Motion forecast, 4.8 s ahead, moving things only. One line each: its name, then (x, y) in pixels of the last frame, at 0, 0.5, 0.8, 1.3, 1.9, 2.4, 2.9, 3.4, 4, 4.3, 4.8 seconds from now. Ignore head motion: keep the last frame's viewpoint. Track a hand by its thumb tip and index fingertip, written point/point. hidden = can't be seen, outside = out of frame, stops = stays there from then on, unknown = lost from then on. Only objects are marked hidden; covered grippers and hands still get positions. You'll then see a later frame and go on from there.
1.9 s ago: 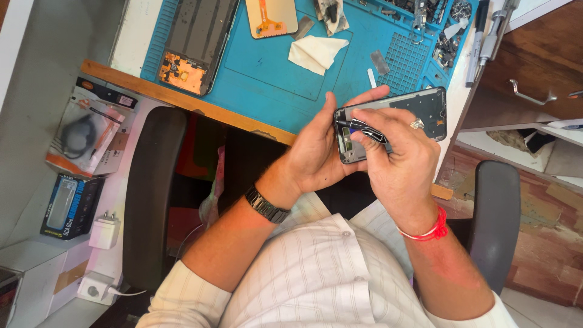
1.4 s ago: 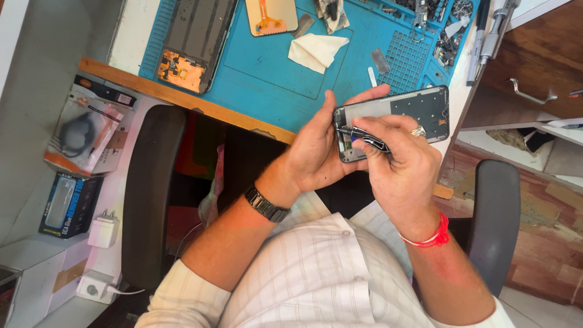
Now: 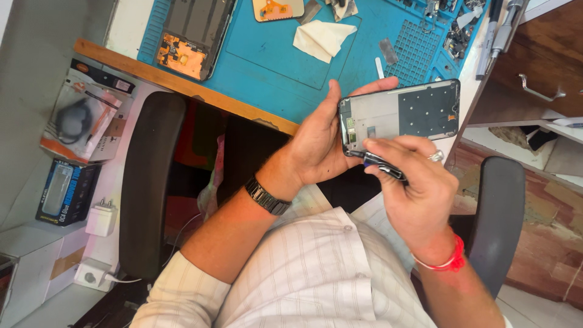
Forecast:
grey and black phone frame: (399, 118) (399, 121) (400, 122) (400, 123) (400, 122) (402, 119) (411, 100) (362, 108) (374, 114) stops
black glue tube: (383, 165) (376, 159) (378, 159) (378, 162) (380, 163) (525, 119) (507, 148) (480, 157) (382, 83) (378, 80) (374, 80)
left hand: (331, 77)/(396, 81) (334, 77)/(396, 87) (335, 78)/(397, 87) (335, 77)/(397, 86) (332, 79)/(394, 87) (332, 74)/(398, 83) (299, 57)/(382, 59) (309, 53)/(363, 22) (339, 65)/(379, 41) stops
right hand: (367, 164)/(368, 141) (364, 162)/(363, 138) (366, 164)/(363, 139) (370, 165)/(364, 144) (378, 162)/(364, 146) (542, 123)/(535, 101) (523, 145)/(511, 128) (477, 156)/(475, 136) (369, 83)/(381, 53) (365, 79)/(372, 55) (360, 79)/(368, 58)

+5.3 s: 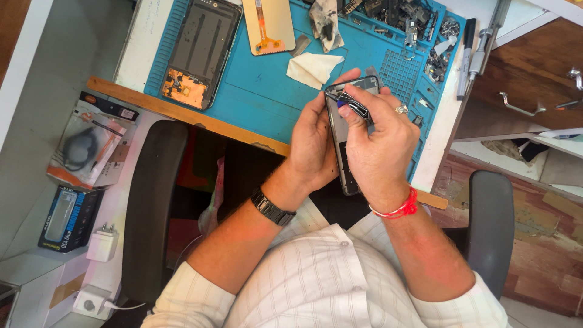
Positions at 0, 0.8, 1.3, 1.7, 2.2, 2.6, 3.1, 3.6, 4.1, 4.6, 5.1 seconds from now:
black glue tube: (354, 107) (353, 114) (355, 125) (353, 131) (353, 142) (353, 152) (355, 166) (357, 182) (359, 195) (359, 208) (360, 211)
left hand: (323, 91)/(359, 71) (320, 90)/(359, 71) (319, 90)/(358, 71) (318, 89)/(358, 71) (315, 89)/(355, 70) (313, 87)/(353, 68) (312, 85)/(355, 69) (313, 87)/(355, 70) (315, 87)/(355, 70) stops
right hand: (341, 104)/(349, 87) (343, 115)/(349, 96) (341, 122)/(350, 103) (343, 131)/(349, 111) (345, 141)/(349, 120) (345, 152)/(348, 131) (346, 165)/(350, 146) (349, 180)/(351, 162) (352, 194)/(351, 173) (355, 205)/(350, 186) (362, 208)/(351, 190)

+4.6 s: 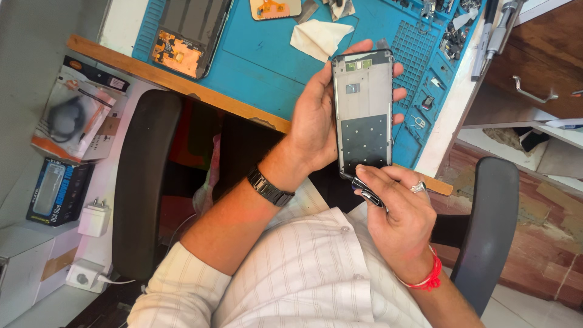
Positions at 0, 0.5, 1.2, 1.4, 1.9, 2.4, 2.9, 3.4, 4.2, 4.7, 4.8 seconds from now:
grey and black phone frame: (363, 114) (365, 116) (367, 115) (376, 116) (395, 111) (407, 87) (409, 101) (407, 104) stops
black glue tube: (368, 192) (369, 196) (443, 155) (442, 151) (459, 149) (446, 154) (426, 126) (387, 104) stops
left hand: (329, 58)/(375, 42) (333, 60)/(378, 44) (336, 58)/(393, 58) (345, 59)/(389, 70) (350, 71)/(385, 82) (321, 61)/(387, 57) (343, 69)/(396, 67) stops
right hand: (363, 189)/(361, 170) (371, 192)/(362, 173) (448, 157)/(436, 143) (451, 150)/(441, 135) (471, 148)/(462, 134) (453, 153)/(444, 136) (407, 130)/(411, 101) (374, 103)/(385, 81) (372, 103)/(381, 82) (375, 106)/(378, 84) (377, 108)/(378, 85)

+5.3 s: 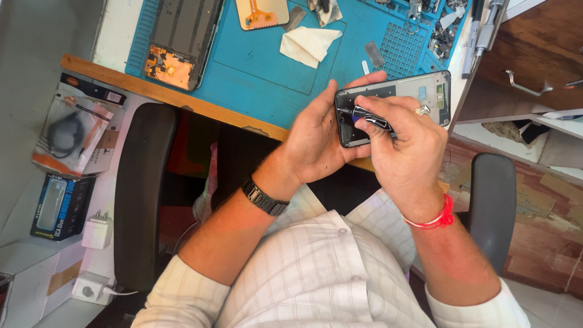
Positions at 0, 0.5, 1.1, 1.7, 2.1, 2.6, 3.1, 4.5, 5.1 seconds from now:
grey and black phone frame: (393, 109) (393, 107) (344, 73) (240, 53) (218, 55) (238, 49) (337, 77) (340, 88) (334, 83)
black glue tube: (373, 120) (421, 98) (441, 47) hidden hidden hidden (469, 35) stops
replacement screen with orange flex cable: (262, 8) (262, 8) (262, 8) outside outside outside (476, 110) (401, 88) (404, 86)
left hand: (330, 79)/(382, 76) (330, 78)/(382, 76) (283, 77)/(320, 58) (156, 50)/(233, 26) (135, 52)/(215, 22) (185, 34)/(251, 10) (304, 52)/(359, 38) (317, 52)/(360, 42) (321, 56)/(350, 44)
right hand: (367, 119)/(363, 99) (399, 99)/(401, 80) (441, 31)/outside outside outside outside (544, 77)/(435, 79) (402, 87)/(424, 54) (343, 128)/(417, 59)

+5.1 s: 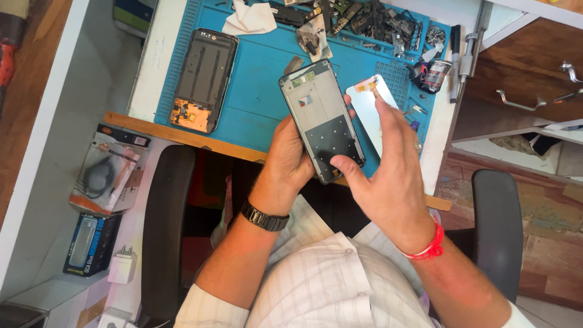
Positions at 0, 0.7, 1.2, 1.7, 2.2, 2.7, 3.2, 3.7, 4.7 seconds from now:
replacement screen with orange flex cable: (381, 118) (381, 118) (382, 122) (386, 120) (430, 108) (399, 74) (346, 79) (320, 69) (317, 107)
left hand: (308, 101)/(332, 90) (318, 104)/(339, 94) (323, 104)/(342, 96) (320, 102)/(339, 93) (316, 99)/(332, 88) (328, 100)/(338, 91) (328, 99)/(333, 88) (326, 100)/(327, 90) (318, 93)/(327, 87)
right hand: (332, 160)/(384, 99) (384, 145)/(415, 109) (376, 159)/(416, 100) (390, 137)/(401, 117) (437, 123)/(437, 86) (414, 107)/(413, 48) (353, 121)/(362, 68) (323, 109)/(335, 54) (311, 147)/(328, 96)

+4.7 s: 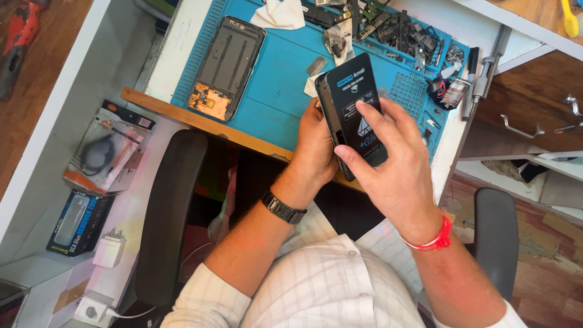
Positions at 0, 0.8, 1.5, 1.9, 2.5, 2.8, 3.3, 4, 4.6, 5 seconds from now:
grey and black phone frame: (342, 129) (341, 124) (382, 133) (391, 155) (391, 169) (392, 173) (392, 173) (392, 175) (404, 181) (400, 184)
replacement screen with orange flex cable: (359, 111) (351, 113) (390, 127) (398, 151) (396, 167) (396, 170) (395, 171) (394, 173) (405, 180) (401, 183)
left hand: (346, 98)/(355, 93) (341, 96)/(330, 88) (338, 112)/(339, 99) (344, 152)/(357, 90) (363, 188)/(383, 115) (366, 194)/(384, 118) (366, 195)/(384, 118) (367, 198)/(384, 121) (366, 202)/(389, 125) (374, 154)/(383, 138)
right hand: (338, 150)/(361, 102) (332, 151)/(355, 103) (374, 166)/(401, 113) (389, 195)/(405, 137) (396, 224)/(398, 170) (397, 226)/(397, 175) (397, 226)/(396, 173) (397, 227)/(394, 177) (398, 221)/(395, 179) (399, 216)/(393, 180)

